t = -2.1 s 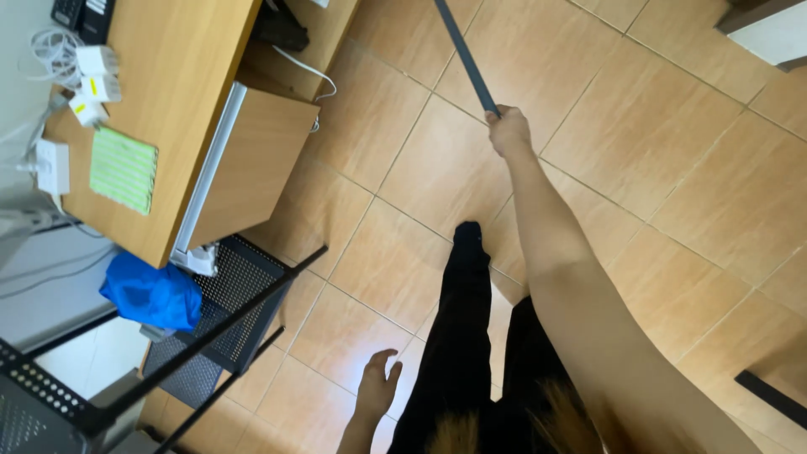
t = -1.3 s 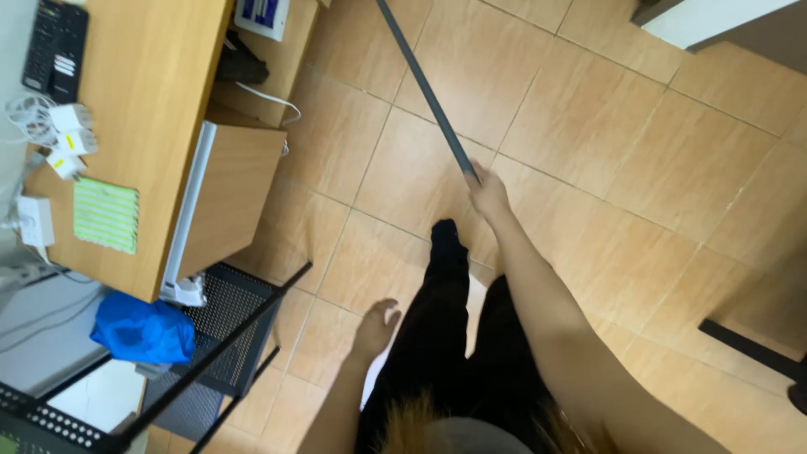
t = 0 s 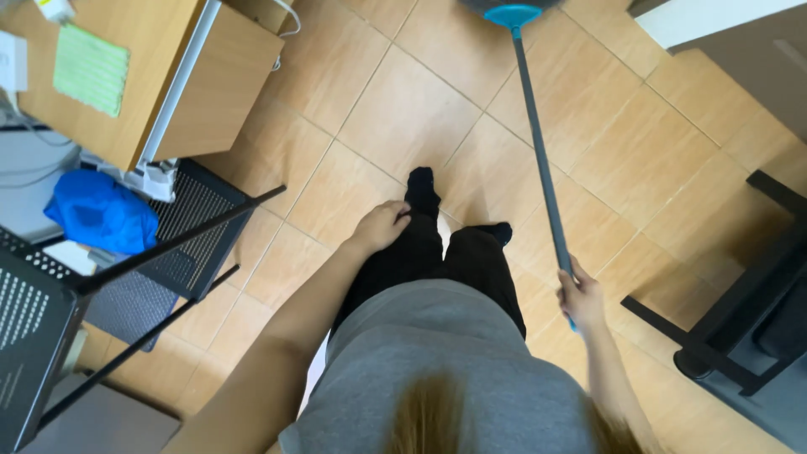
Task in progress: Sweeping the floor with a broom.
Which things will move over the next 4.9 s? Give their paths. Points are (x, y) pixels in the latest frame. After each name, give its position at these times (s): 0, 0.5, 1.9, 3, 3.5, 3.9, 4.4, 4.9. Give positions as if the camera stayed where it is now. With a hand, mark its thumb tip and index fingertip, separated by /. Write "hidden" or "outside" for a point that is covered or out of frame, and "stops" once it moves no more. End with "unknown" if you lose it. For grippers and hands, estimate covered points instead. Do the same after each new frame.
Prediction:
gray and turquoise broom: (535, 126) (366, 124) (443, 87) (553, 287) (422, 188) (570, 290) (589, 376) (302, 279)
left hand: (407, 218)/(407, 210) (450, 152)/(401, 129) (447, 130)/(461, 102) (556, 338)/(573, 324) (416, 204)/(425, 180) (557, 305)/(568, 289) (594, 396)/(596, 385) (349, 285)/(356, 267)
right hand: (560, 273)/(565, 254) (469, 188)/(451, 160) (493, 178)/(514, 195) outside (442, 261)/(454, 270) (595, 378)/(594, 396) outside (386, 439)/(400, 442)

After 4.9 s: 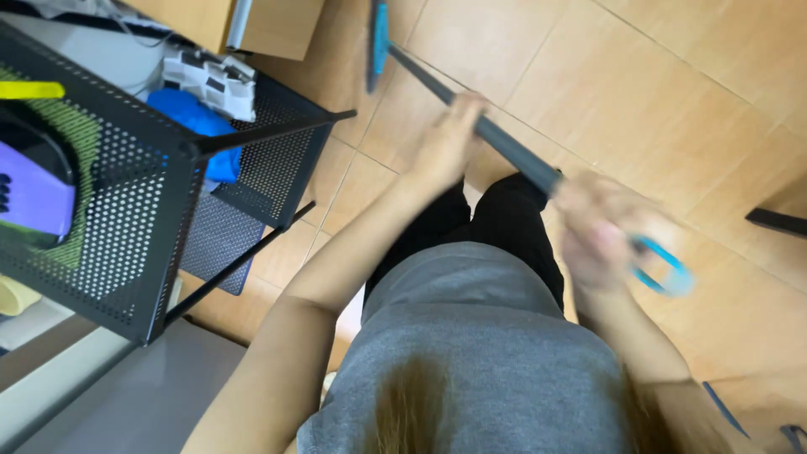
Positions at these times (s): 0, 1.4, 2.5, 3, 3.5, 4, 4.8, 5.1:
gray and turquoise broom: (440, 91) (631, 60) outside (657, 215) (782, 322) outside outside outside
left hand: (471, 137)/(483, 108) (593, 119)/(603, 105) outside (621, 238)/(611, 231) (731, 355)/(731, 356) outside outside outside
right hand: (604, 227)/(609, 246) (656, 172)/(660, 192) outside (691, 297)/(704, 312) outside outside outside outside

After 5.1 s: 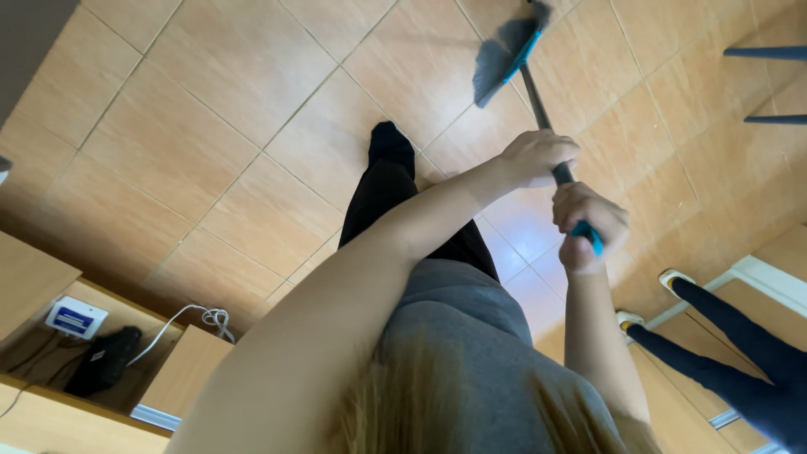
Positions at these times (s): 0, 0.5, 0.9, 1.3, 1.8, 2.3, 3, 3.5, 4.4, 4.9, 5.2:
gray and turquoise broom: (540, 113) (461, 148) (618, 148) (780, 144) (671, 308) (584, 360) outside (737, 229) outside (786, 154) (646, 131)
left hand: (572, 163)/(563, 161) (487, 182)/(495, 170) (609, 167)/(606, 162) (785, 164)/(759, 160) (703, 271)/(691, 272) (581, 329)/(579, 329) outside (727, 195)/(713, 205) outside (764, 139)/(751, 147) (608, 141)/(602, 149)
right hand: (582, 245)/(568, 234) (613, 260)/(597, 243) (742, 228)/(711, 225) outside outside (653, 389)/(668, 375) outside outside outside outside (747, 174)/(771, 160)

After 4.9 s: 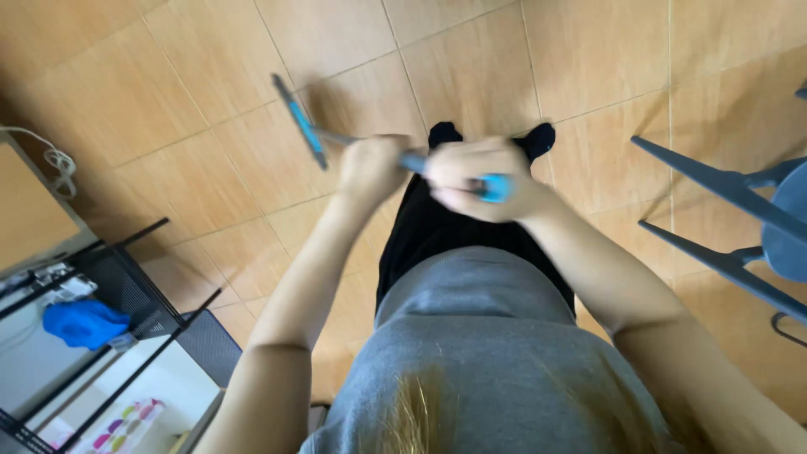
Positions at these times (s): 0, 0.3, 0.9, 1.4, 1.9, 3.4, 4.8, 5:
gray and turquoise broom: (343, 140) (307, 89) (710, 82) outside (685, 21) outside outside outside
left hand: (416, 153)/(407, 159) (342, 114)/(333, 120) (738, 127)/(709, 134) outside (696, 64)/(666, 69) outside outside outside
right hand: (439, 190)/(448, 191) (340, 161)/(368, 159) (784, 174)/outside outside outside outside unknown

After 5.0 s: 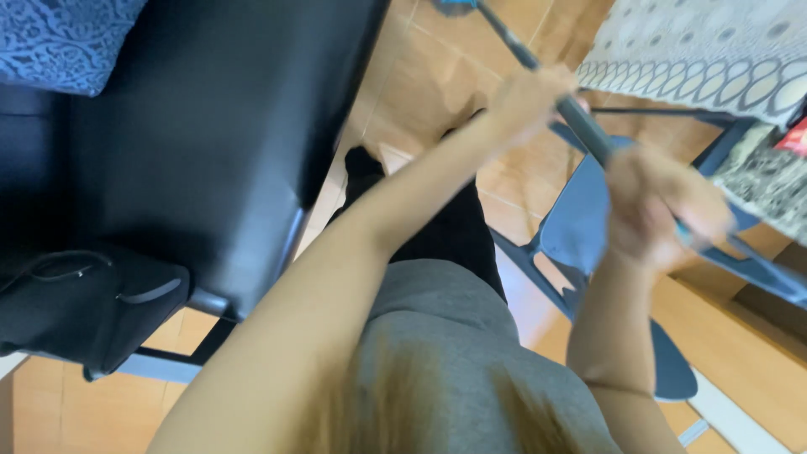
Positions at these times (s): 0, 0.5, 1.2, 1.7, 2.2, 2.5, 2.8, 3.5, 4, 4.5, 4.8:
gray and turquoise broom: (522, 54) (633, 4) (669, 17) outside outside outside outside outside outside (558, 242) (487, 368)
left hand: (585, 113)/(571, 106) (645, 59)/(646, 49) (696, 68)/(657, 81) outside outside outside/(532, 6) outside outside outside (598, 114)/(578, 121) (486, 244)/(474, 250)
right hand: (658, 209)/(661, 222) outside outside outside outside outside outside unknown

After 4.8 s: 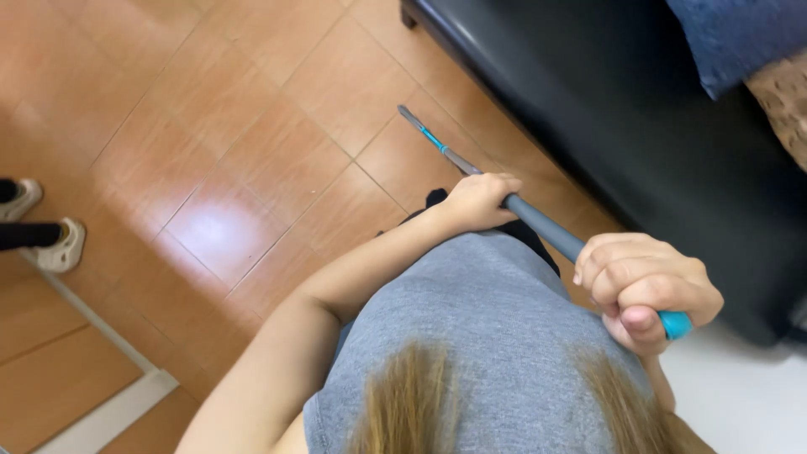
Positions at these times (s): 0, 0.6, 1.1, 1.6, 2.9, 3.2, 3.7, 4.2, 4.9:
gray and turquoise broom: (469, 169) (309, 42) outside outside outside outside outside outside outside
left hand: (515, 216)/(510, 204) (342, 87)/(340, 92) (260, 10)/(260, 19) outside outside outside outside outside outside
right hand: (630, 303)/(622, 310) outside outside outside outside outside (111, 17)/(127, 31) outside outside

